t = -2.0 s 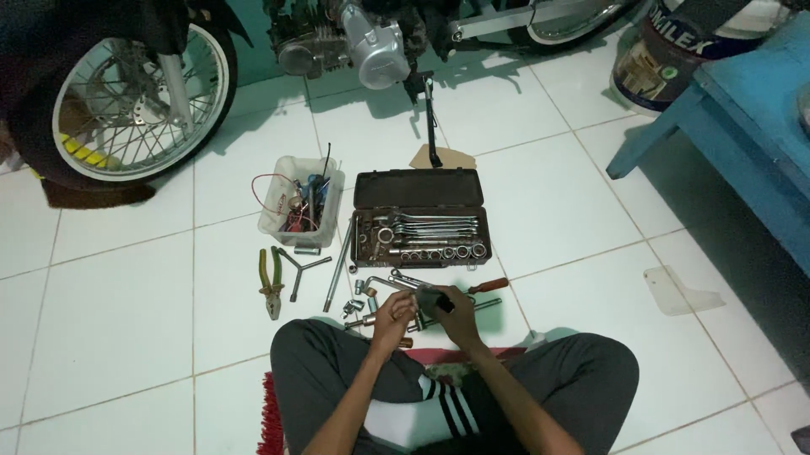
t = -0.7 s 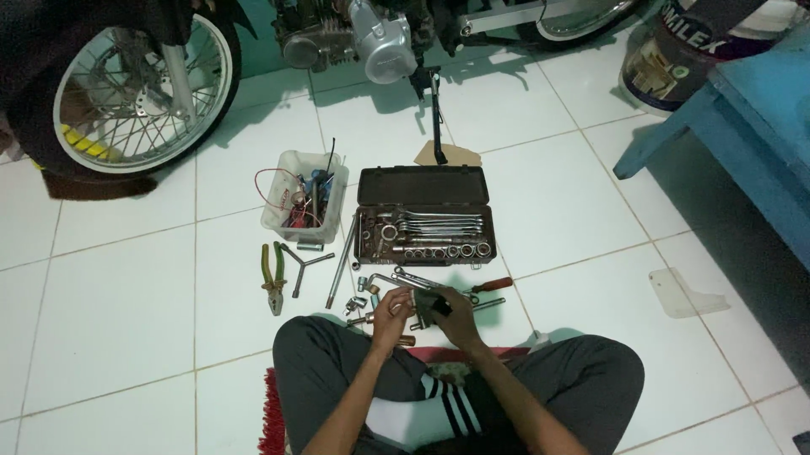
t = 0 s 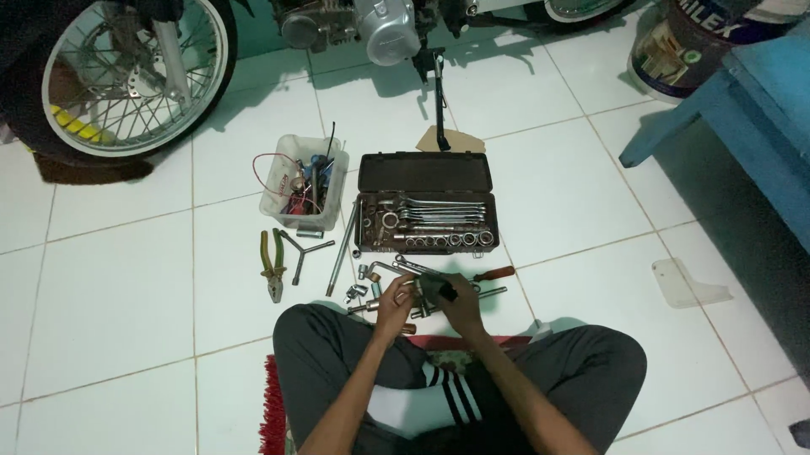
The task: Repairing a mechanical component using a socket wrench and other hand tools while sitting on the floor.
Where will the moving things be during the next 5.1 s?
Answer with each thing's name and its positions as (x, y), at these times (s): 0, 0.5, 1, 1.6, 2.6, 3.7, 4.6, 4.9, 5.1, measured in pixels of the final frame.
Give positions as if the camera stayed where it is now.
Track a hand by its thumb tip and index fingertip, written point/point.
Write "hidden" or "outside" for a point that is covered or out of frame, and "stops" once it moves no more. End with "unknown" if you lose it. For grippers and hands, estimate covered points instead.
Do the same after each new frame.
left hand: (411, 298)/(412, 275) (414, 298)/(415, 279) (421, 296)/(416, 277) (418, 291)/(414, 272) (414, 289)/(411, 272) (417, 289)/(410, 275) (426, 297)/(425, 285) (415, 290)/(412, 278) (415, 288)/(414, 277)

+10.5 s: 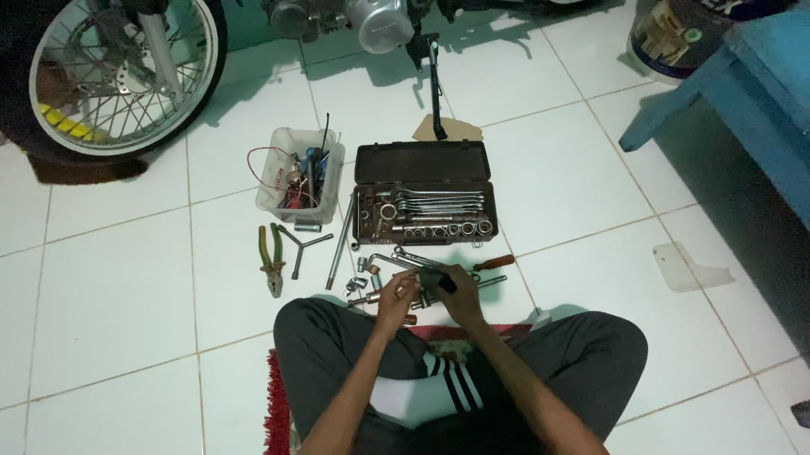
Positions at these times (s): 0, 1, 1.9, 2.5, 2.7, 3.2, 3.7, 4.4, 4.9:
left hand: (415, 283)/(414, 271) (417, 288)/(413, 268) (415, 286)/(411, 266) (408, 280)/(404, 267) (414, 281)/(410, 267) (420, 289)/(416, 272) (426, 292)/(428, 285) (410, 282)/(408, 269) (414, 283)/(410, 269)
right hand: (436, 284)/(434, 268) (437, 283)/(437, 267) (436, 285)/(435, 269) (424, 292)/(423, 274) (442, 276)/(439, 262) (436, 286)/(431, 268) (450, 272)/(445, 257) (433, 288)/(431, 272) (430, 291)/(429, 273)

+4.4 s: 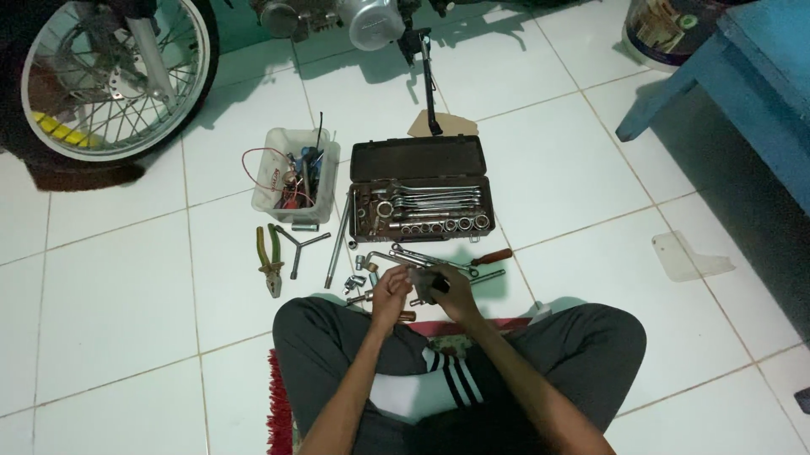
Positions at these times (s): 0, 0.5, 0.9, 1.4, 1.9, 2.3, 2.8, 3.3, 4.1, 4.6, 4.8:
folded grey-black sandpaper: (428, 281) (428, 281) (429, 280) (435, 278) (435, 268) (432, 259) (437, 263) (430, 272) (429, 255) stops
small chrome socket: (409, 276) (409, 276) (412, 278) (416, 280) (413, 269) (409, 260) (409, 257) (402, 269) (403, 250) stops
left hand: (408, 279)/(405, 266) (411, 280)/(406, 265) (415, 284)/(411, 270) (421, 289)/(423, 275) (413, 277)/(410, 260) (418, 271)/(408, 253) (412, 262)/(407, 242) (406, 271)/(406, 251) (405, 258)/(400, 237) (411, 258)/(404, 237) (412, 258)/(402, 237)
right hand: (430, 284)/(427, 268) (428, 288)/(426, 269) (427, 285)/(423, 271) (435, 281)/(435, 269) (435, 271)/(431, 256) (430, 262)/(429, 246) (429, 269)/(430, 249) (430, 280)/(422, 263) (422, 259)/(425, 242) stops

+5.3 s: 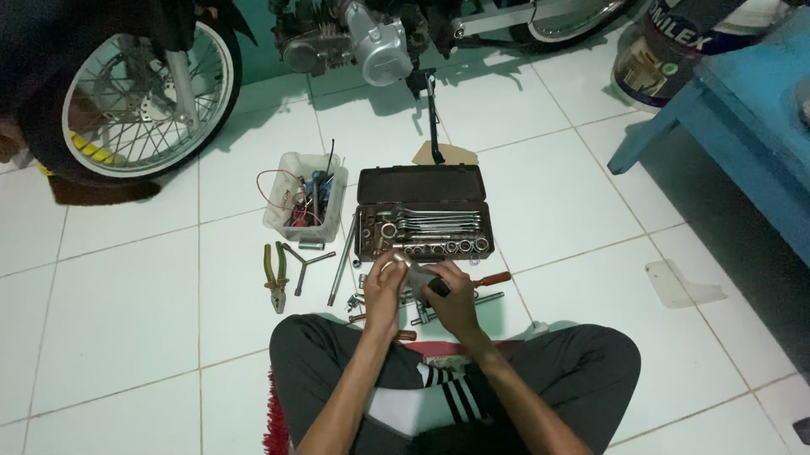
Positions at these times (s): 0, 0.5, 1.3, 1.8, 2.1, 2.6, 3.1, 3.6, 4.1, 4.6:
folded grey-black sandpaper: (427, 281) (436, 267) (438, 282) (439, 276) (437, 275) (433, 275) (435, 275) (439, 274) (441, 284) (446, 279)
small chrome socket: (401, 259) (412, 263) (409, 277) stops
left hand: (404, 264)/(397, 250) (417, 273)/(404, 254) (415, 283)/(413, 264) (426, 286)/(417, 264) (422, 287)/(415, 268) (411, 275)/(407, 258) (417, 278)/(411, 261) (418, 279)/(410, 262) (419, 287)/(419, 269) (415, 278)/(422, 259)
right hand: (424, 284)/(421, 269) (430, 269)/(432, 252) (434, 292)/(428, 275) (438, 281)/(432, 263) (434, 280)/(429, 262) (430, 280)/(429, 263) (433, 278)/(432, 261) (434, 276)/(434, 260) (434, 287)/(429, 279) (439, 286)/(435, 271)

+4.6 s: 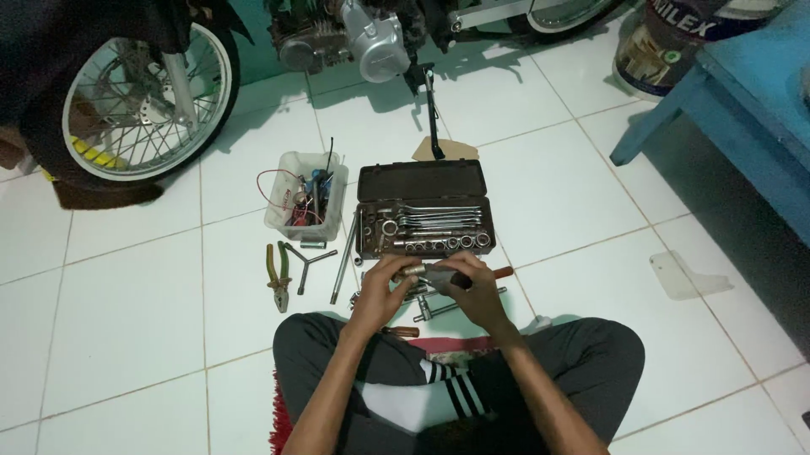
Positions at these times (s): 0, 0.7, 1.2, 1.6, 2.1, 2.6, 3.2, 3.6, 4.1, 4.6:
small chrome socket: (413, 269) (419, 275) (414, 265) (419, 271) (423, 272) (415, 272) (422, 278) (424, 282) (423, 283) (412, 270)
left hand: (414, 275)/(421, 256) (419, 277)/(427, 261) (415, 272)/(414, 251) (426, 280)/(419, 260) (428, 281)/(418, 261) (417, 282)/(413, 264) (424, 292)/(420, 268) (424, 300)/(426, 277) (428, 294)/(425, 273) (411, 276)/(408, 261)

